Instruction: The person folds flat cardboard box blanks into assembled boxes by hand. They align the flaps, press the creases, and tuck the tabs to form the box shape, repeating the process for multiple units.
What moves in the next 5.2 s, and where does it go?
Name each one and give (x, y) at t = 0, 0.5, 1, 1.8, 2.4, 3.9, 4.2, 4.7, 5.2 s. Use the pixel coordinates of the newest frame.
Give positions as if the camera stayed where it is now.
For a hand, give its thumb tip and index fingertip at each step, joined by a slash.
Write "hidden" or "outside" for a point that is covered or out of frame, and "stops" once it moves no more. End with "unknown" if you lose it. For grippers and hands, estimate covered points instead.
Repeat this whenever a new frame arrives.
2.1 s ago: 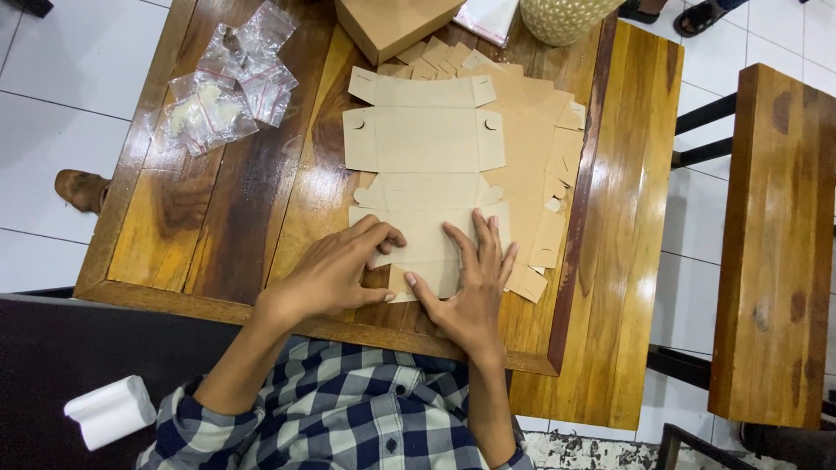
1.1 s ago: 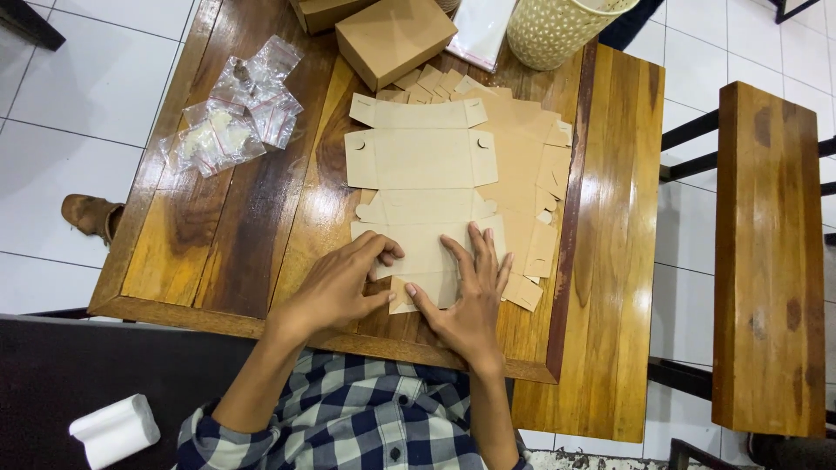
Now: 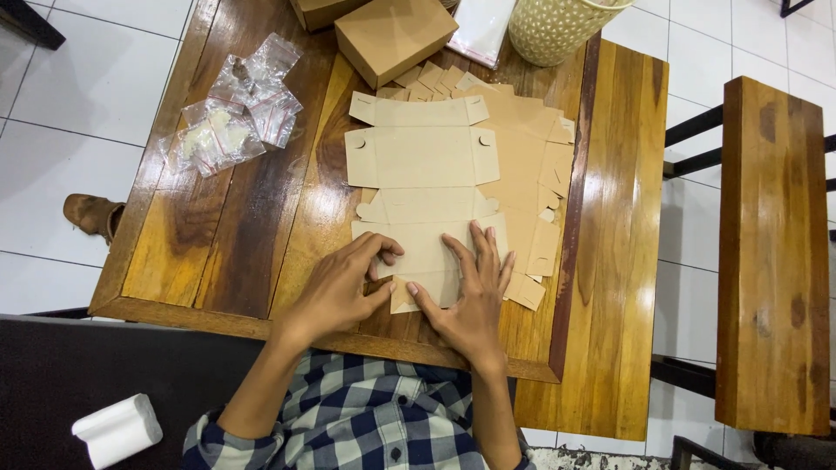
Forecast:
flat beige cardboard box blank: (426, 201) (426, 202) (425, 201) (425, 202) (426, 202) (430, 205) (430, 201) (432, 203) (445, 200)
left hand: (391, 292)/(399, 256) (390, 292)/(401, 256) (391, 310)/(401, 262) (392, 305)/(403, 264) (396, 290)/(403, 266) (386, 272)/(376, 265) (390, 268)/(382, 256) (434, 308)/(405, 247) (463, 326)/(462, 268)
right hand: (406, 289)/(441, 238) (405, 288)/(440, 238) (406, 288)/(441, 239) (406, 287)/(440, 238) (414, 284)/(440, 242) (486, 271)/(501, 273) (474, 273)/(491, 267) (469, 277)/(477, 273) (476, 281)/(476, 277)

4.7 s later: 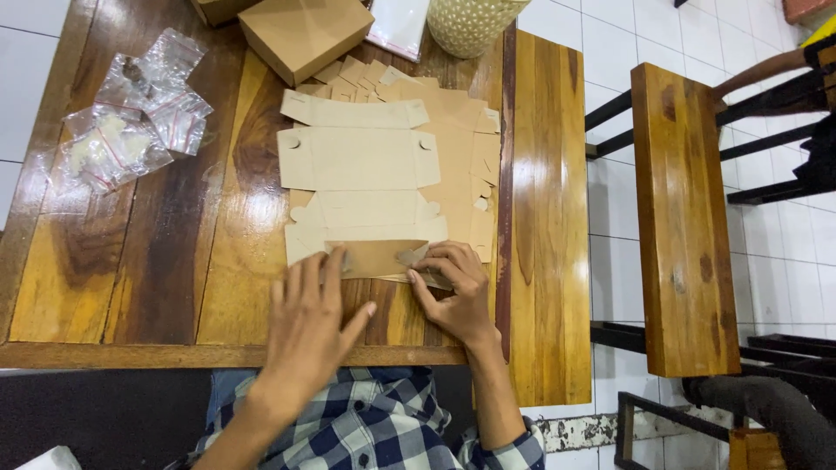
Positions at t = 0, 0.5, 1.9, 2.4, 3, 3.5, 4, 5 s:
left hand: (377, 306)/(341, 247) (409, 320)/(400, 263) stops
right hand: (409, 270)/(417, 265) (417, 274)/(416, 270) (406, 271)/(423, 227) (410, 265)/(424, 226) (418, 248)/(429, 227) (409, 271)/(425, 226) (409, 277)/(422, 228) (402, 269)/(425, 219)

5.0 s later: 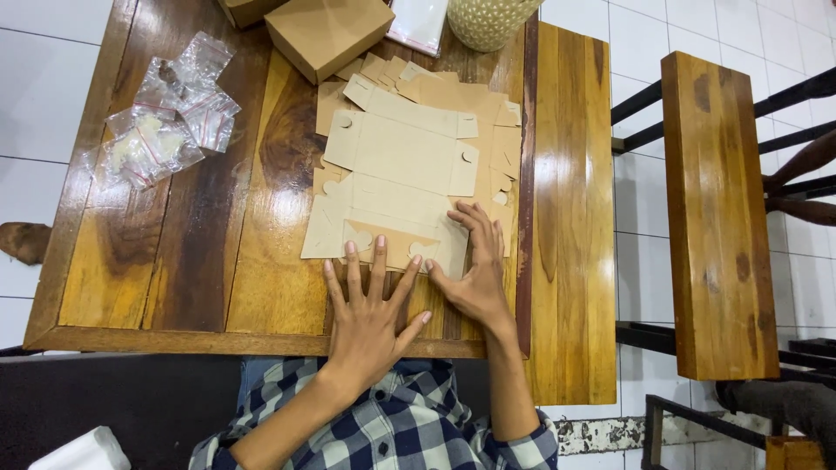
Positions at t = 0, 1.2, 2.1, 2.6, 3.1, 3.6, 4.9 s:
left hand: (429, 315)/(417, 258) (430, 317)/(420, 256) (339, 265)/(351, 206) (349, 251)/(366, 207) (347, 253)/(364, 198) (345, 227)/(361, 186) (349, 254)/(363, 195)
right hand: (422, 262)/(445, 212) (431, 257)/(443, 219) (363, 246)/(385, 223) (359, 245)/(395, 198) stops

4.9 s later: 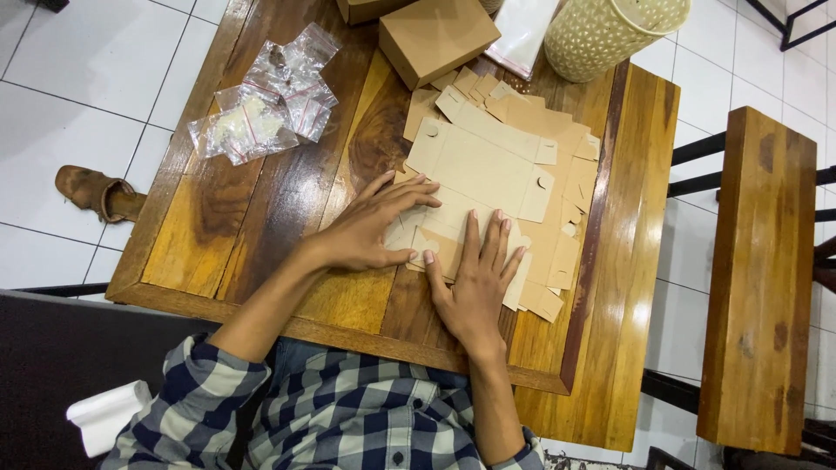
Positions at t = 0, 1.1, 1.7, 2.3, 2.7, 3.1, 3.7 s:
flat beige cardboard box blank: (468, 209) (467, 209) (467, 204) (467, 217) (468, 218) (467, 227) (459, 259)
left hand: (415, 261)/(438, 206) (415, 269)/(438, 210) (435, 278)/(434, 225) (385, 283)/(405, 292) (394, 295)/(406, 299) (412, 328)/(430, 318) (483, 378)/(494, 364)
right hand: (424, 255)/(470, 213) (426, 254)/(469, 212) (473, 281)/(509, 242) (513, 314)/(499, 305) (513, 320)/(496, 303) (519, 314)/(513, 294) (564, 343)/(583, 317)

